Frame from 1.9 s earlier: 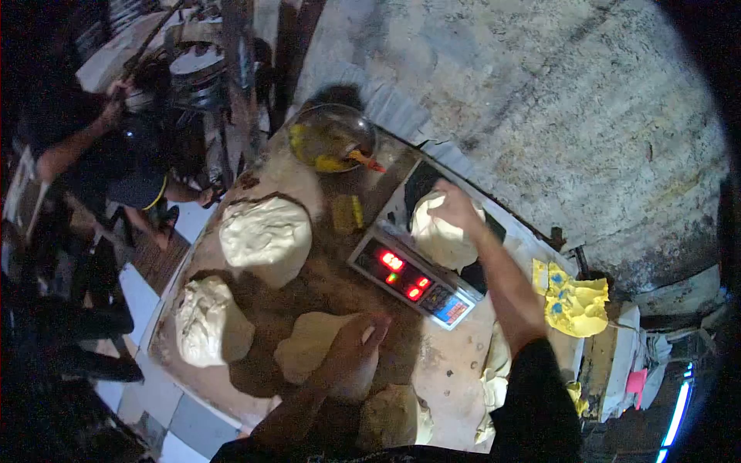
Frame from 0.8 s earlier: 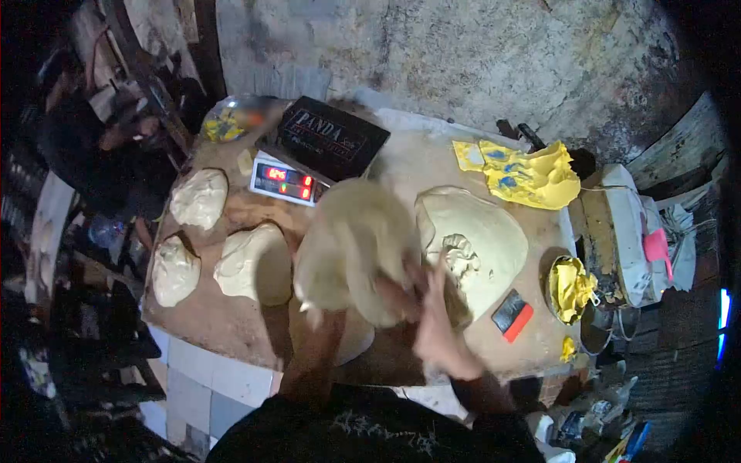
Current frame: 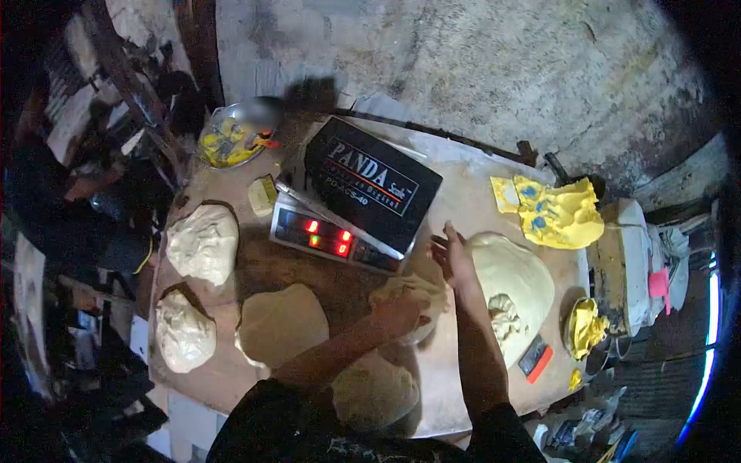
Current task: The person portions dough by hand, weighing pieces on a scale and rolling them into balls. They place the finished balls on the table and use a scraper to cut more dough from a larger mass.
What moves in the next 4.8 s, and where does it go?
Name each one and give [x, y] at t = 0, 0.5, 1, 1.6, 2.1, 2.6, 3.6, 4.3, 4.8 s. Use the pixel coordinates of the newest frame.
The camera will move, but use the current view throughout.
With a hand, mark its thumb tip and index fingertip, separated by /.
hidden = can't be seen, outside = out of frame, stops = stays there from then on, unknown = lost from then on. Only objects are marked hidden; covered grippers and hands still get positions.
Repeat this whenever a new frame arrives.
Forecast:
black Panda scale platter: [367, 185] [361, 171] [362, 173] [362, 173] [356, 167] [354, 167] [388, 189] stops
red-handled dough scraper: [535, 359] [535, 359] [535, 359] [535, 359] [535, 359] [535, 359] [535, 359] [533, 351] [463, 350]
left hand: [423, 301]/[427, 284] [296, 154]/[284, 154] [293, 156]/[290, 147] [296, 158]/[290, 151] [332, 204]/[323, 186] [337, 219]/[325, 184] [487, 385]/[480, 380] [489, 304]/[473, 294] [497, 405]/[487, 395]
right hand: [448, 224]/[442, 228] [424, 174]/[431, 169] [423, 178]/[427, 176] [426, 192]/[425, 197] [411, 162]/[396, 172] [358, 172]/[370, 158] [538, 346]/[540, 336] [534, 346]/[533, 347] [477, 347]/[474, 336]

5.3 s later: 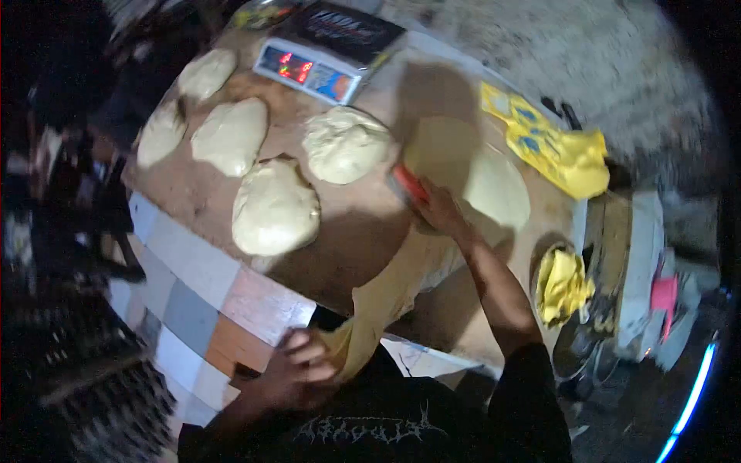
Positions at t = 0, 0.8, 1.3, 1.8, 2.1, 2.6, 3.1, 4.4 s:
red-handled dough scraper: [408, 185] [449, 216] [492, 266] [442, 258] [454, 255] [493, 349] [490, 263] outside
large dough mass: [465, 179] [465, 179] [465, 179] [465, 179] [465, 179] [470, 181] [458, 182] [448, 184]
lumpy dough portion: [376, 303] [384, 284] [362, 159] [330, 21] stops
left hand: [338, 362]/[343, 347] [356, 320]/[355, 303] [302, 81]/[346, 60] outside outside [432, 157]/[404, 144] [372, 244]/[368, 237] [293, 119]/[303, 125]
right hand: [418, 192]/[419, 177] [456, 230]/[463, 219] [498, 267]/[496, 265] [451, 260]/[456, 256] [462, 262]/[468, 257] [501, 352]/[502, 350] [484, 272]/[494, 263] outside

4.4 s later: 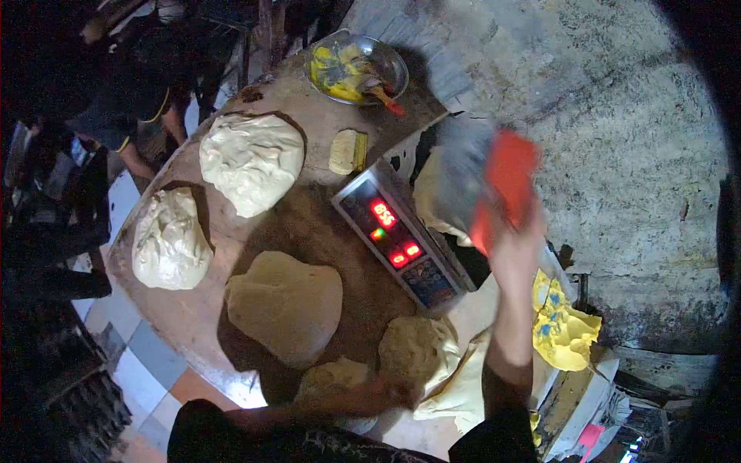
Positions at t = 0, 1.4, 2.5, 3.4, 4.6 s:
red-handled dough scraper: [489, 183] [428, 451] [426, 440] [453, 457] [482, 445]
smooth dough portion: [336, 390] [336, 390] [336, 390] [336, 390] outside
left hand: [412, 396]/[416, 395] [381, 421]/[380, 413] [405, 429]/[404, 418] [301, 372]/[289, 367] outside
right hand: [492, 195]/[503, 177] outside [438, 462]/[441, 452] outside/[462, 460] outside

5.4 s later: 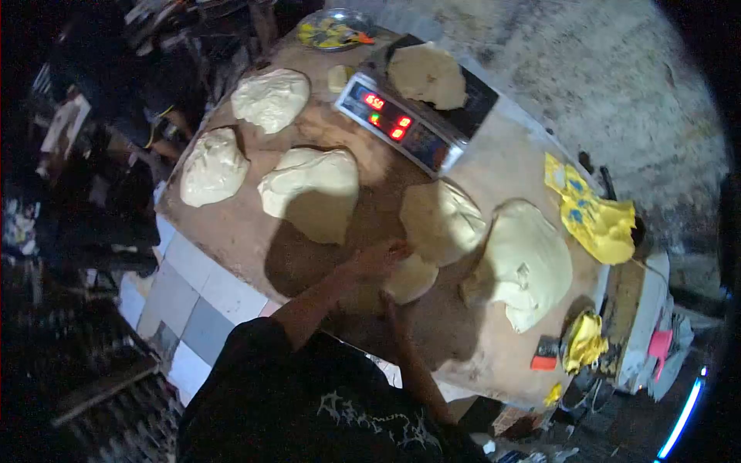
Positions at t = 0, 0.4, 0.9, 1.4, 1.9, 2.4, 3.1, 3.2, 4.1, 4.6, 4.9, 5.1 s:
smooth dough portion: [399, 278] [419, 232] [379, 321] [366, 270] [381, 346] [388, 298] [375, 342] [372, 332] [374, 341] [371, 305] [367, 324] [373, 342]
left hand: [405, 262]/[407, 233] [437, 352]/[435, 304] [388, 378]/[387, 349] [372, 210]/[397, 222] [322, 374]/[342, 357] [384, 267]/[383, 271] [391, 412]/[401, 389] [395, 363]/[398, 341] [319, 354]/[353, 316] [378, 272]/[377, 257] [359, 218]/[429, 212] [287, 302]/[348, 244]
right hand: [386, 293]/[414, 274] [413, 325]/[424, 286] [412, 333]/[387, 323] [367, 278]/[382, 254] [370, 382]/[374, 359] [402, 321]/[440, 304] [412, 352]/[397, 338] [432, 345]/[397, 339] [368, 346]/[370, 338] [392, 321]/[426, 298] [338, 380]/[333, 352] [357, 398]/[349, 382]

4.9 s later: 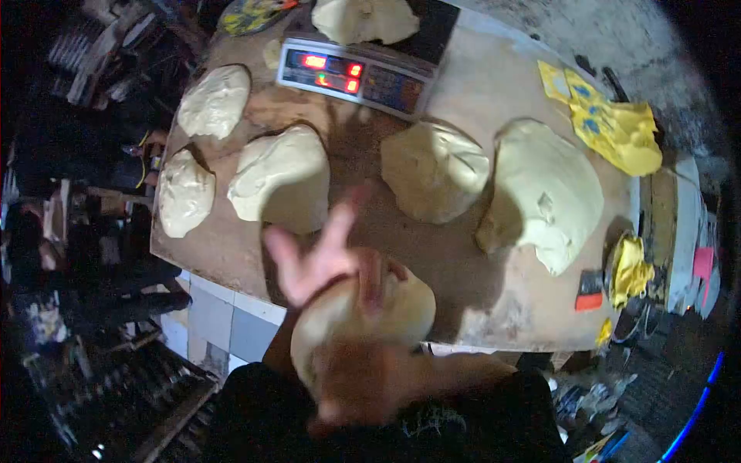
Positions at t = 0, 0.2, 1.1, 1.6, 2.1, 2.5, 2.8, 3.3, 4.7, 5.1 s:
smooth dough portion: [365, 318] [401, 342] [357, 257] [427, 343] [324, 282] [365, 281] [450, 326] [345, 284] [382, 270] [444, 338]
left hand: [272, 223]/[370, 181] [201, 361]/[223, 287] [309, 242]/[326, 238] [422, 306]/[422, 293] [293, 276]/[301, 265] [333, 265]/[341, 257] [472, 306]/[461, 281] [306, 263]/[312, 249] [343, 248]/[360, 242] [449, 305]/[441, 293]
right hand: [320, 407]/[312, 374] [376, 396]/[366, 380] [342, 215]/[339, 210] [438, 315]/[429, 292] [344, 242]/[341, 227] [353, 242]/[357, 232] [479, 298]/[485, 280] [299, 259]/[303, 254] [376, 215]/[376, 212] [479, 292]/[467, 277]

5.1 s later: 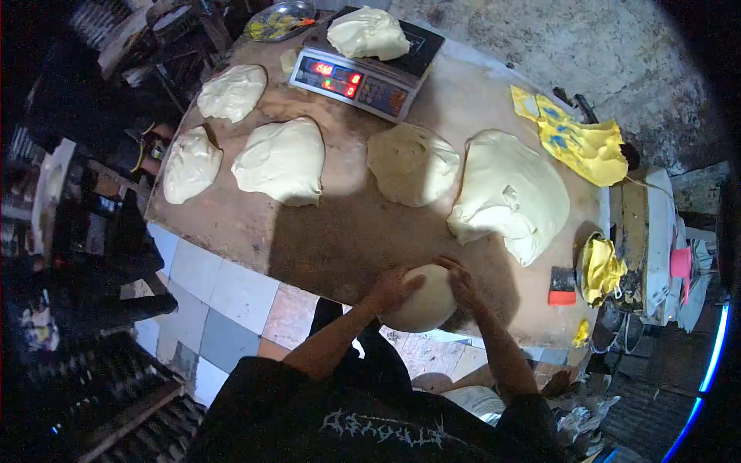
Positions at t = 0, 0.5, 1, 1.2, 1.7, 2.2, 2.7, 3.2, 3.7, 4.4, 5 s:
smooth dough portion: [418, 297] [348, 250] [410, 287] [418, 289] [353, 279] hidden hidden hidden [231, 80] stops
creased dough portion: [232, 93] [232, 93] [232, 93] [232, 93] [232, 93] [233, 92] [209, 103] hidden [107, 207] [374, 286] [377, 243]
left hand: [422, 273]/[416, 268] [328, 203]/[336, 192] [403, 284]/[397, 260] [416, 258]/[411, 251] [322, 250]/[331, 242] [255, 82]/[239, 64] [190, 94]/[197, 92] unknown
right hand: [450, 265]/[440, 257] [343, 201]/[345, 195] [420, 257]/[417, 256] [451, 269]/[446, 255] [394, 261]/[364, 258] unknown

